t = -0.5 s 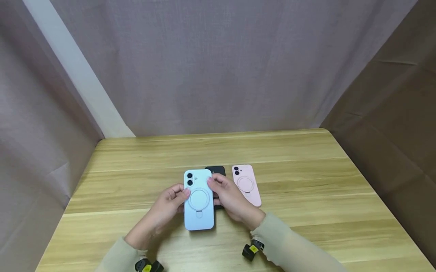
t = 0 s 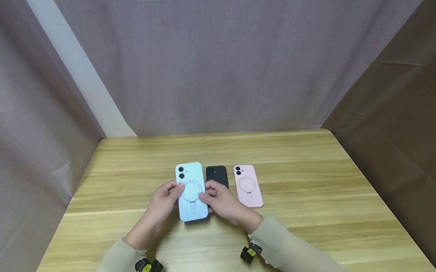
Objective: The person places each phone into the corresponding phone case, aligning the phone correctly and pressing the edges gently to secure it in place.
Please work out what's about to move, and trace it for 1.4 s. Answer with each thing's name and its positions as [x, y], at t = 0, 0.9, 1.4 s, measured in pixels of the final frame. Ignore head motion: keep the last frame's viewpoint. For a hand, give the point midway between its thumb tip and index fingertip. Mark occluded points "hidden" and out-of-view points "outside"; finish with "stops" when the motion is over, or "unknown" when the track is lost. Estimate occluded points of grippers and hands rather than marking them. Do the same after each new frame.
phone in light blue case: [191, 191] [182, 187] [182, 188]
left hand: [193, 185] [188, 186] [184, 189]
right hand: [206, 193] [199, 186] [199, 188]

